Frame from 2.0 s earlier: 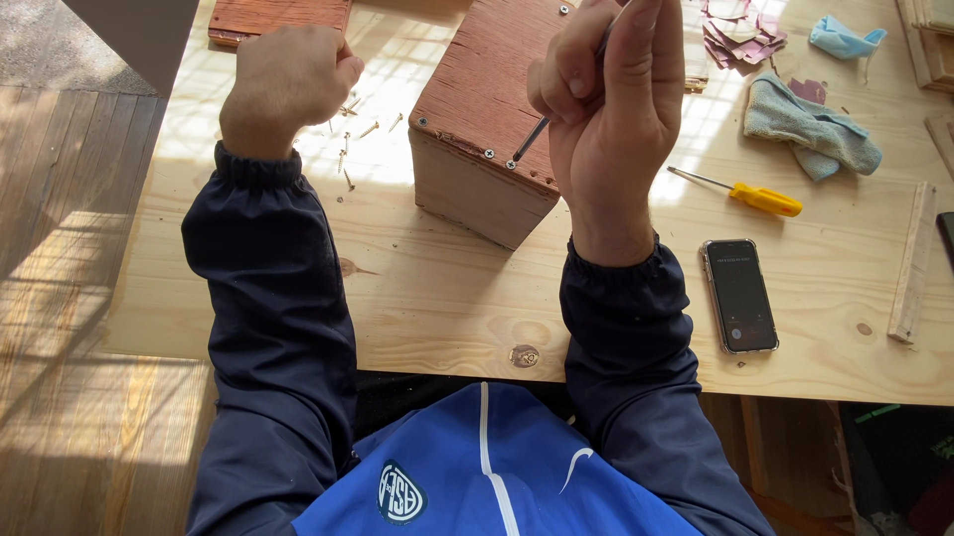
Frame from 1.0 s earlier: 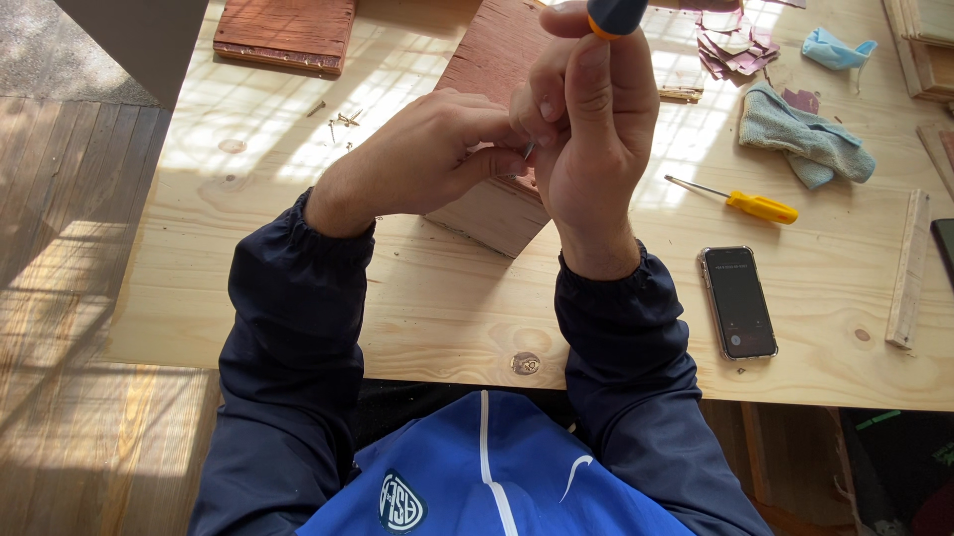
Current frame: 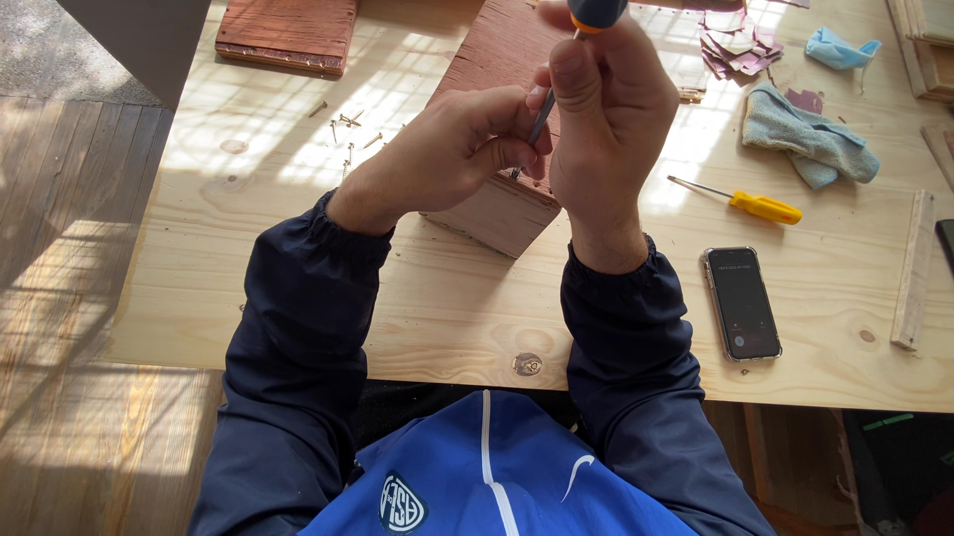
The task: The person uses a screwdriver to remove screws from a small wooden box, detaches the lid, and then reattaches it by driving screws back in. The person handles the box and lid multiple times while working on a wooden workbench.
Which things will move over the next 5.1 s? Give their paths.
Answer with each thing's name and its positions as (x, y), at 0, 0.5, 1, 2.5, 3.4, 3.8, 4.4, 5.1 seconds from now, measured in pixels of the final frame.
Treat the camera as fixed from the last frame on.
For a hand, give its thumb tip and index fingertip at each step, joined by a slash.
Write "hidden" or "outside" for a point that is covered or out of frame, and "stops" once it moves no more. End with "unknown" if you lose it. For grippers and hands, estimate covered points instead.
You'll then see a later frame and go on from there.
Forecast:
dark blue and orange screwdriver: (586, 33) (612, 35) (598, 38) (593, 23) outside (607, 10) (569, 65) (589, 42)
left hand: (529, 149)/(538, 155) (528, 155)/(529, 156) (528, 157)/(524, 156) (543, 166)/(539, 165) (534, 151)/(532, 157) (539, 160)/(523, 159) (539, 165)/(512, 149) (532, 160)/(527, 165)
right hand: (571, 42)/(559, 16) (626, 36)/(599, 25) (639, 39)/(568, 14) outside/(568, 48) outside (637, 1)/(598, 5) outside/(588, 44) outside/(599, 53)

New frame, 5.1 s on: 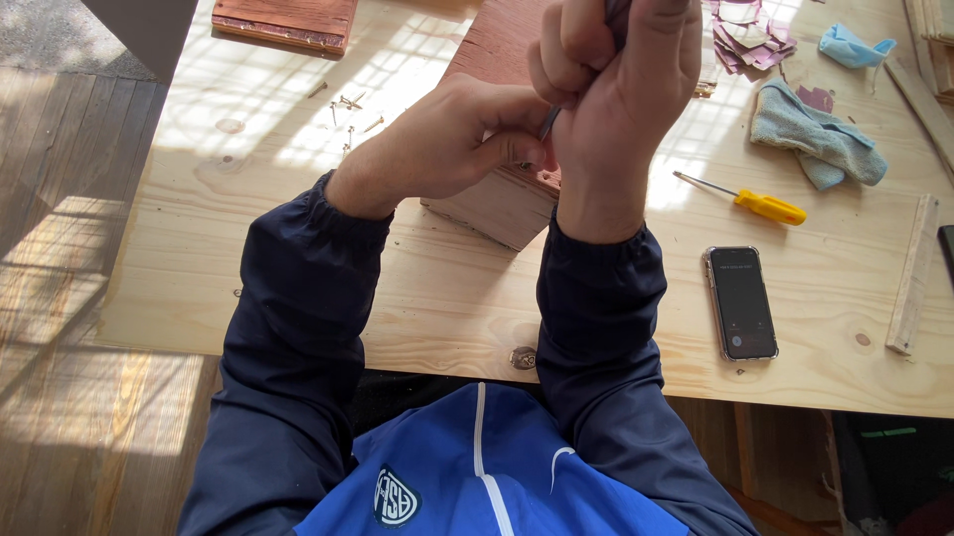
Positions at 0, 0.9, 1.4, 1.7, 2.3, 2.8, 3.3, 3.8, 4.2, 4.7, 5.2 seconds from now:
dark blue and orange screwdriver: (611, 22) outside outside (614, 29) (608, 17) outside outside (640, 7) outside (627, 1) outside
left hand: (542, 147)/(536, 153) (513, 142)/(539, 129) (547, 157)/(537, 152) (542, 150)/(540, 145) (552, 180)/(528, 151) (555, 175)/(523, 144) (545, 149)/(537, 153) (554, 163)/(522, 156) (550, 156)/(521, 142) (547, 156)/(535, 156) (551, 157)/(517, 142)
right hand: outside/(620, 36) outside outside/(612, 31) outside outside/(578, 31) outside/(606, 25) outside outside outside outside outside

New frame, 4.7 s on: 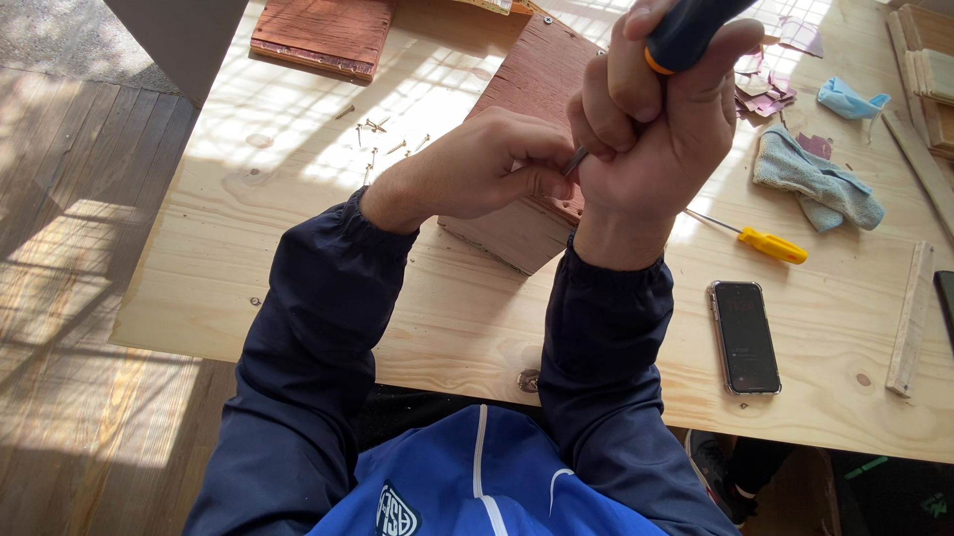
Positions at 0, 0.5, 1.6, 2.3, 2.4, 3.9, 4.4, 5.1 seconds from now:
dark blue and orange screwdriver: (663, 58) (647, 44) (677, 26) (664, 57) (669, 65) (664, 18) (678, 26) (689, 34)
left hand: (572, 187)/(560, 187) (573, 189)/(543, 173) (559, 178)/(570, 181) (574, 190)/(541, 171) (577, 201)/(540, 171) (573, 205)/(530, 175) (565, 184)/(551, 183) (575, 206)/(541, 167)
right hand: (744, 44)/(627, 23) (709, 35)/(645, 23) (701, 35)/outside (716, 43)/(659, 25) (750, 49)/(628, 36) (689, 33)/outside (751, 34)/outside (761, 27)/(623, 66)

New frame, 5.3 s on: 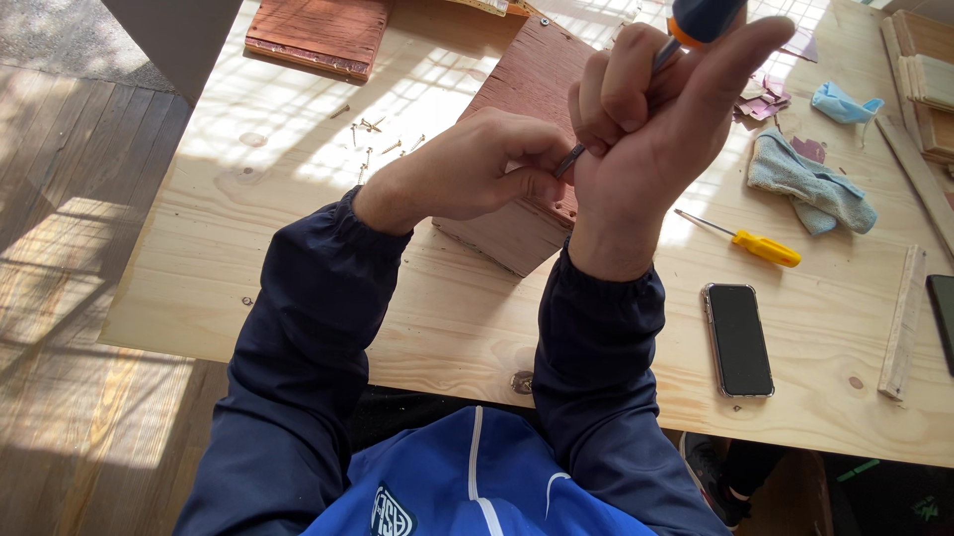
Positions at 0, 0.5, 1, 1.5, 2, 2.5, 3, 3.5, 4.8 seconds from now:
dark blue and orange screwdriver: (683, 33) (663, 23) (666, 30) (661, 21) (645, 18) (651, 24) (670, 26) (818, 52) (627, 25)
left hand: (554, 184)/(551, 182) (564, 195)/(535, 168) (562, 189)/(535, 171) (569, 197)/(537, 167) (577, 196)/(526, 157) (582, 203)/(541, 156) (581, 217)/(536, 164) (558, 191)/(540, 165) (546, 172)/(531, 166)
right hand: (752, 35)/(676, 82) (714, 39)/outside (725, 45)/(664, 2) (698, 33)/(647, 37) (666, 21)/outside (683, 16)/outside (715, 23)/(664, 4) (845, 66)/(776, 55) (671, 9)/(598, 31)

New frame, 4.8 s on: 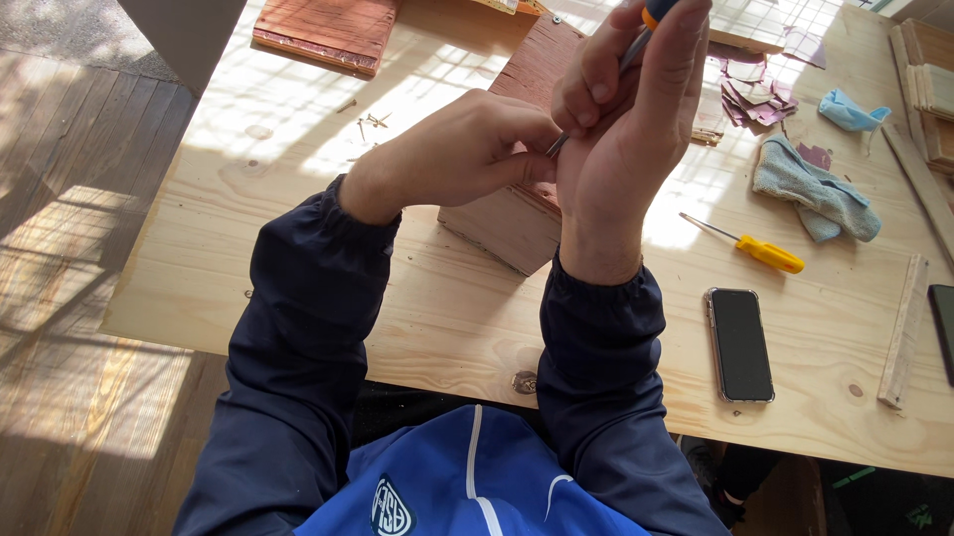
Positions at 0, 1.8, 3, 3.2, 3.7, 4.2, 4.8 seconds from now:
dark blue and orange screwdriver: (648, 27) outside outside (719, 3) outside outside outside
left hand: (557, 173)/(542, 166) (561, 168)/(563, 159) (565, 164)/(566, 165) (567, 170)/(581, 172) (574, 181)/(548, 160) (560, 165)/(562, 173) (561, 165)/(590, 183)
right hand: (696, 12)/(617, 33) outside outside outside outside outside unknown

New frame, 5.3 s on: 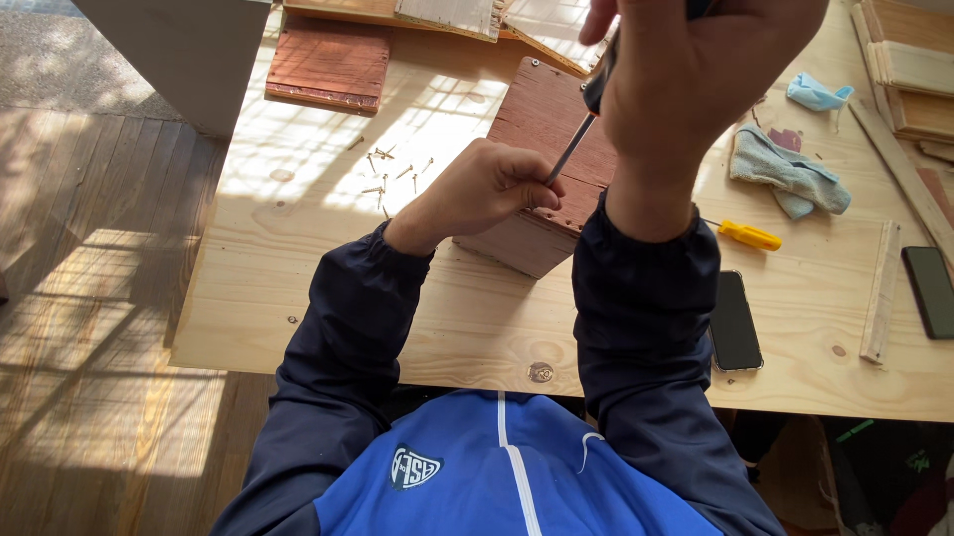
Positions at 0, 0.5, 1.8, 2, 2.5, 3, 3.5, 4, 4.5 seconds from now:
dark blue and orange screwdriver: (609, 101) (606, 75) (607, 90) (596, 78) (646, 90) (690, 103) (547, 78) (522, 83) (516, 85)
small metal screw: hidden (545, 189) (544, 184) (541, 188) (535, 195) (501, 145) hidden hidden hidden
left hand: (555, 199)/(554, 199) (568, 207)/(521, 186) (576, 200)/(560, 173) (561, 195)/(564, 182) (537, 197)/(529, 196) (501, 150)/(493, 146) (386, 117)/(379, 137) (488, 169)/(493, 158) (489, 170)/(489, 167)

